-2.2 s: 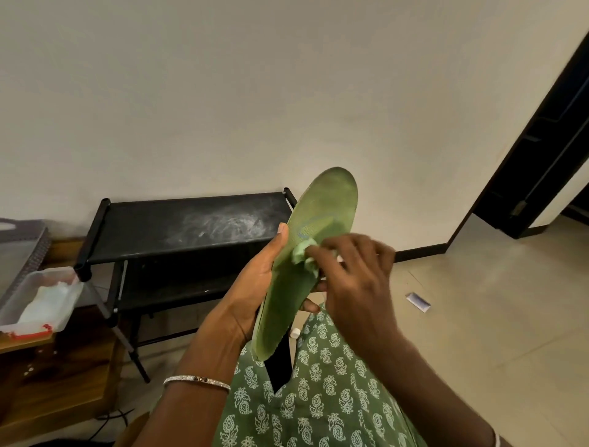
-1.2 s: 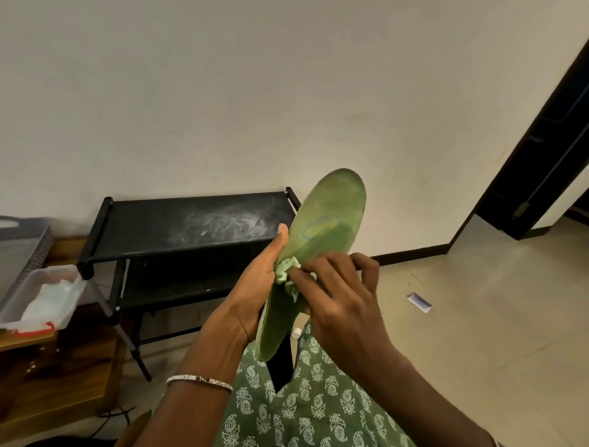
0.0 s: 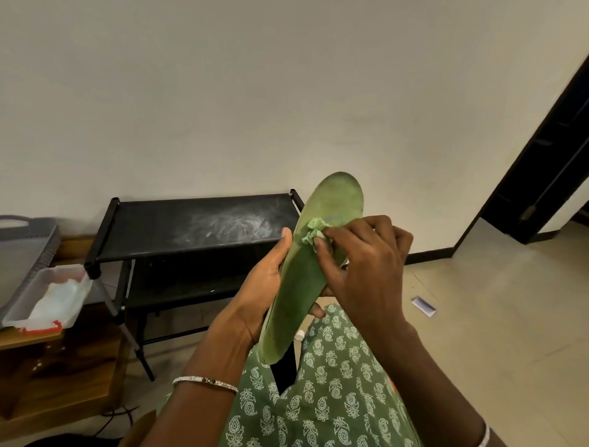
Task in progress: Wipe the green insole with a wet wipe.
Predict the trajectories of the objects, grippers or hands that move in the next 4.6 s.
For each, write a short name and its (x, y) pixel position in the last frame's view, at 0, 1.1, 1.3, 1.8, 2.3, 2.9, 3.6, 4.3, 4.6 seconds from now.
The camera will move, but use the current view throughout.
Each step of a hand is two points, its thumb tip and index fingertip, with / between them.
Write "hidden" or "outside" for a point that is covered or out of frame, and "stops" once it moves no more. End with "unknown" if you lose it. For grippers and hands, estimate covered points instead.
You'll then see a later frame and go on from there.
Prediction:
crumpled light green wet wipe: (316, 231) (305, 242) (303, 252) (294, 260) (292, 262) (309, 248) (330, 224) (307, 247) (330, 222)
left hand: (290, 231)/(329, 245) (299, 235)/(334, 249) (300, 234)/(339, 251) (296, 234)/(326, 248) (300, 234)/(329, 251) (301, 233)/(337, 251) (300, 234)/(334, 251) (303, 238)/(334, 249) (306, 236)/(340, 254)
right hand: (321, 238)/(328, 234) (307, 251)/(313, 247) (311, 252)/(318, 249) (293, 268)/(300, 263) (294, 274)/(296, 264) (312, 259)/(315, 251) (334, 235)/(335, 227) (305, 259)/(307, 250) (337, 228)/(339, 221)

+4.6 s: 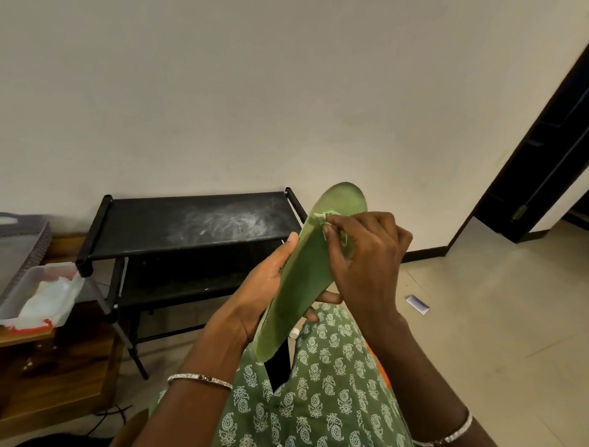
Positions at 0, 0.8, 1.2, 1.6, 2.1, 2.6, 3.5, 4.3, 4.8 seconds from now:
crumpled light green wet wipe: (323, 220) (296, 250) (293, 239) (304, 223) (305, 230) (318, 235) (331, 224) (307, 257) (306, 260)
left hand: (299, 234)/(333, 252) (294, 234)/(326, 253) (292, 239)/(323, 255) (297, 242)/(318, 252) (300, 252)/(322, 258) (303, 240)/(331, 260) (303, 238)/(336, 254) (298, 237)/(329, 260) (295, 237)/(325, 258)
right hand: (330, 227)/(332, 219) (295, 259)/(299, 253) (291, 248)/(295, 241) (307, 232)/(308, 225) (307, 241)/(308, 230) (316, 246)/(319, 237) (336, 230)/(338, 222) (308, 266)/(309, 259) (309, 271)/(308, 264)

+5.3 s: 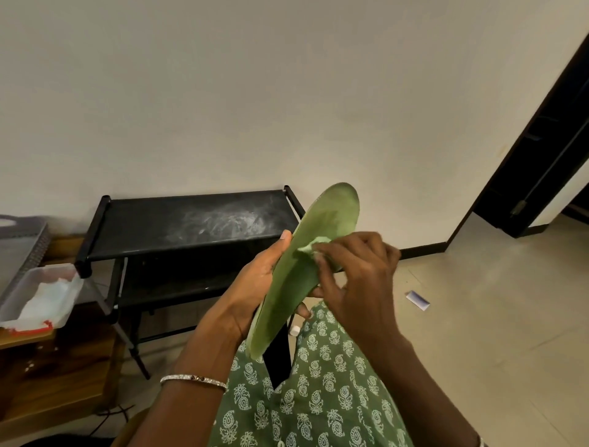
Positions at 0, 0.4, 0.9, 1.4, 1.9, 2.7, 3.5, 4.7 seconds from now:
green insole: (300, 268) (301, 269) (303, 270) (255, 242) (227, 233) (228, 239) (224, 243) (222, 238)
crumpled light green wet wipe: (315, 246) (334, 233) (341, 227) (338, 225) (311, 248) (282, 263) (304, 259) (303, 254)
left hand: (292, 233)/(326, 254) (291, 233)/(324, 248) (290, 237)/(321, 249) (233, 245)/(257, 252) (258, 220)/(270, 203) (245, 233)/(266, 214) (238, 235)/(264, 215) (249, 233)/(278, 215)
right hand: (319, 255)/(318, 248) (342, 239)/(342, 231) (350, 232)/(348, 224) (343, 230)/(346, 223) (315, 247)/(319, 240) (288, 267)/(287, 258) (308, 266)/(309, 256) (307, 268)/(306, 257)

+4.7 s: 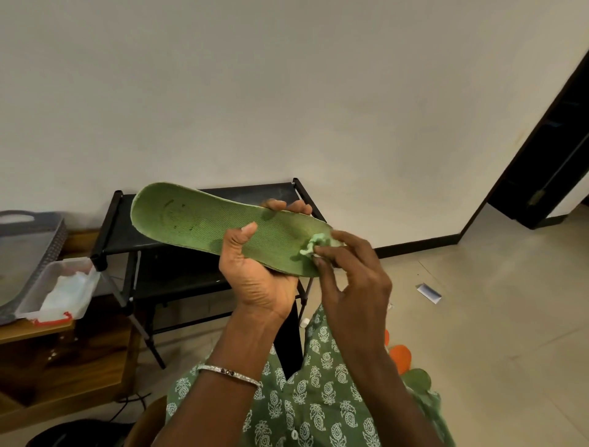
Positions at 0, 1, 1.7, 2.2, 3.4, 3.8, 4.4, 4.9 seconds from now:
green insole: (236, 229) (236, 235) (225, 238) (229, 235) (253, 237) (257, 238) (263, 242) (263, 241)
crumpled light green wet wipe: (316, 245) (321, 257) (279, 269) (279, 266) (336, 246) (319, 244) (346, 246) (336, 246)
left hand: (262, 224)/(291, 206) (250, 224)/(280, 209) (228, 222)/(260, 209) (233, 219)/(266, 207) (263, 221)/(303, 213) (273, 226)/(309, 218) (279, 230)/(311, 221) (280, 231)/(311, 223)
right hand: (320, 259)/(320, 248) (336, 263)/(327, 247) (294, 276)/(283, 258) (293, 270)/(287, 255) (341, 252)/(346, 245) (325, 249)/(330, 243) (348, 248)/(351, 244) (340, 249)/(343, 246)

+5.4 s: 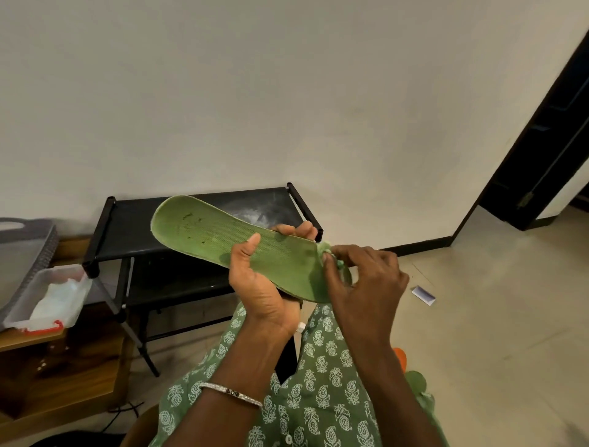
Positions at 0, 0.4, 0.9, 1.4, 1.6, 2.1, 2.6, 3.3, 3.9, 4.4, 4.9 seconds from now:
green insole: (250, 249) (251, 248) (244, 249) (227, 245) (241, 249) (228, 248) (228, 242) (211, 240) (207, 238) (207, 243) (208, 243)
crumpled light green wet wipe: (326, 252) (311, 246) (334, 245) (321, 257) (290, 254) (295, 264) (313, 253) (299, 262) (297, 276) (280, 286) (292, 277)
left hand: (267, 235)/(299, 229) (272, 238)/(304, 232) (262, 234)/(291, 231) (239, 228)/(273, 224) (253, 231)/(290, 229) (233, 229)/(273, 226) (233, 223)/(270, 210) (217, 228)/(262, 214) (216, 229)/(263, 214) (212, 231)/(260, 218) (210, 230)/(259, 216)
right hand: (329, 255)/(332, 251) (312, 249)/(318, 244) (328, 248)/(337, 243) (328, 265)/(331, 238) (298, 261)/(301, 244) (303, 270)/(300, 256) (324, 258)/(321, 244) (306, 265)/(301, 252) (304, 282)/(294, 273) (294, 291)/(283, 282) (305, 277)/(295, 268)

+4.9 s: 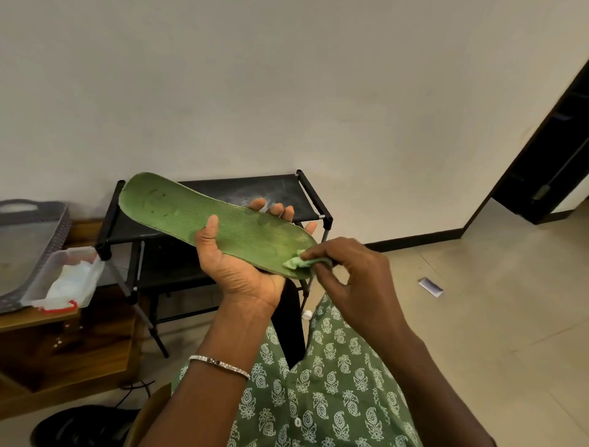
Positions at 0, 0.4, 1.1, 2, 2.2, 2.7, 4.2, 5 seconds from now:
green insole: (219, 227) (218, 226) (222, 227) (227, 228) (236, 228) (231, 227) (256, 223) (258, 225)
crumpled light green wet wipe: (303, 263) (301, 261) (311, 256) (310, 257) (310, 251) (315, 252) (299, 243) (307, 261)
left hand: (222, 213)/(271, 201) (220, 214)/(269, 201) (227, 215)/(277, 205) (232, 215)/(281, 209) (239, 215)/(288, 210) (233, 213)/(282, 208) (266, 218)/(309, 219) (264, 217)/(308, 219)
right hand: (316, 263)/(306, 254) (315, 262)/(305, 252) (323, 258)/(311, 247) (322, 263)/(310, 255) (322, 253)/(311, 244) (326, 258)/(314, 249) (314, 258)/(303, 247) (323, 273)/(311, 262)

